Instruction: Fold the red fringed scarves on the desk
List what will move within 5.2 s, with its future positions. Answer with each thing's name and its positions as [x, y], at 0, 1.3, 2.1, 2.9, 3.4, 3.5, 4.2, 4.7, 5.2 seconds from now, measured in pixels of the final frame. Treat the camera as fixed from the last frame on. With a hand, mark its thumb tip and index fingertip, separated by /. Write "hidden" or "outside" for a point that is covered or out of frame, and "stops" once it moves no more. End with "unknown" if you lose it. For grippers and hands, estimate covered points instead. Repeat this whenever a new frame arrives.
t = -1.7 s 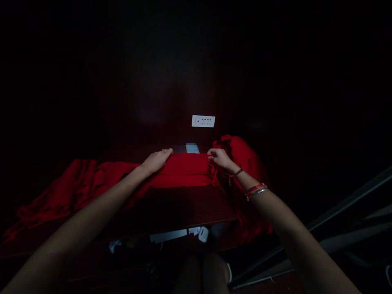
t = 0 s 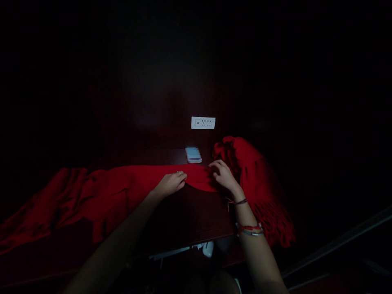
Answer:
red fringed scarf: [126, 188] [118, 192] [121, 193] [118, 193] [118, 194] [113, 193] [141, 187] [151, 177] [137, 185]
left hand: [184, 182]/[185, 180] [178, 173]/[178, 172] [179, 173]/[181, 170] [178, 173]/[182, 170] [181, 155]/[183, 154] [183, 147]/[185, 146] [179, 153]/[180, 150] [164, 149]/[168, 148] [162, 159]/[162, 161]
right hand: [213, 176]/[209, 168] [205, 181]/[204, 175] [201, 193]/[201, 183] [190, 203]/[195, 197] [214, 158]/[212, 160] [216, 154]/[214, 156] [216, 153]/[213, 152] [227, 149]/[222, 148] [230, 154]/[225, 154]

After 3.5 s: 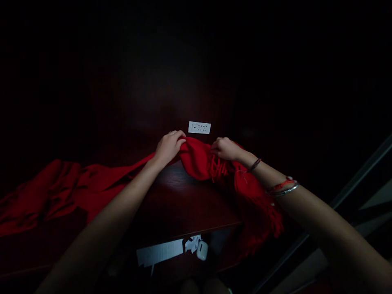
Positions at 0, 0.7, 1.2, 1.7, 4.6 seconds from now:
red fringed scarf: [113, 183] [141, 179] [151, 171] [137, 178] [130, 201]
left hand: [185, 143]/[186, 142] [180, 148]/[180, 146] [165, 146]/[168, 146] [162, 155]/[162, 157] unknown
right hand: [214, 151]/[211, 153] [214, 150]/[211, 149] [223, 147]/[218, 146] [225, 153]/[220, 154] [222, 198]/[221, 201]

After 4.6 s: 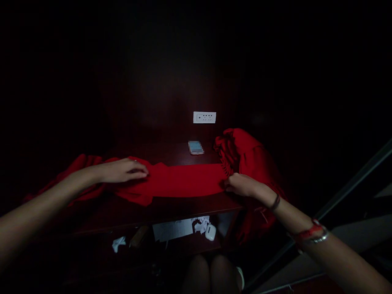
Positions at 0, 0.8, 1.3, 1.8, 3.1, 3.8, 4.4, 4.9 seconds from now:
red fringed scarf: [141, 186] [133, 178] [136, 177] [137, 177] [137, 175] [141, 179] [140, 168] [139, 169]
right hand: [226, 185]/[225, 188] [204, 172]/[206, 166] [217, 168]/[213, 163] [226, 193]/[220, 190] [231, 190]/[229, 189] [234, 182]/[231, 177] [227, 164]/[224, 163] [209, 177]/[213, 168]

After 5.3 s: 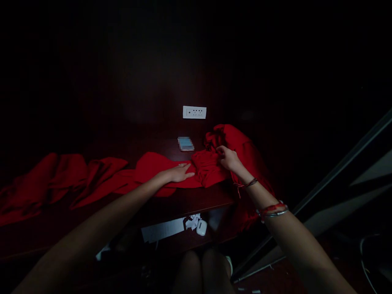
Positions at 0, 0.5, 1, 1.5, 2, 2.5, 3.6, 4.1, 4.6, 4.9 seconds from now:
red fringed scarf: [132, 180] [129, 170] [122, 171] [127, 170] [127, 172] [127, 172] [126, 175] [129, 173] [129, 174] [126, 175]
left hand: [193, 173]/[189, 163] [152, 185]/[143, 162] unknown
right hand: [220, 162]/[215, 154] [197, 187]/[197, 175] [198, 184]/[199, 173] [205, 183]/[205, 170] [210, 170]/[209, 165] [214, 155]/[213, 152] [211, 187]/[208, 177] [215, 184]/[209, 181] [215, 172]/[210, 168] [200, 177]/[200, 168]

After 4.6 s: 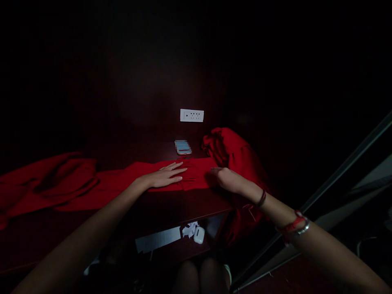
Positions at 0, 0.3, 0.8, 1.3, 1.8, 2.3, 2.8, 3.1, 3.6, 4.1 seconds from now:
red fringed scarf: [122, 180] [119, 181] [125, 181] [124, 180] [125, 174] [129, 171] [131, 171] stops
left hand: [181, 177]/[187, 168] [173, 176]/[173, 167] [142, 162]/[142, 163] [120, 161]/[119, 161] [75, 175]/[93, 161] [151, 185]/[162, 173] [140, 176]/[153, 175] [154, 187]/[158, 176] [154, 178]/[157, 177] [156, 168]/[160, 172]
right hand: [212, 176]/[207, 172] [198, 182]/[197, 173] [176, 169]/[179, 162] [181, 169]/[183, 162] [165, 191]/[159, 180] [170, 177]/[167, 170] [167, 190]/[162, 179] [173, 177]/[168, 174] [175, 177]/[171, 174] [174, 185]/[173, 187]

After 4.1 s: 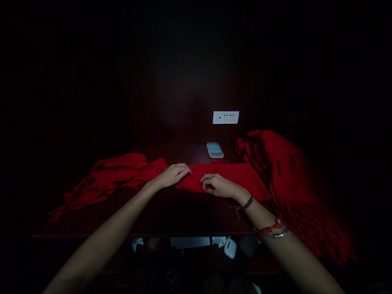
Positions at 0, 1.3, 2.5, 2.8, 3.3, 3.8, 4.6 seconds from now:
red fringed scarf: [170, 171] [173, 178] [170, 178] [172, 176] [170, 179] [174, 178] [178, 178]
left hand: [190, 171]/[193, 175] [182, 188]/[182, 179] [167, 162]/[168, 164] [174, 159]/[178, 157] [172, 173]/[178, 168] [170, 177]/[171, 165] [172, 193]/[177, 178]
right hand: [206, 190]/[205, 192] [203, 192]/[201, 176] unknown

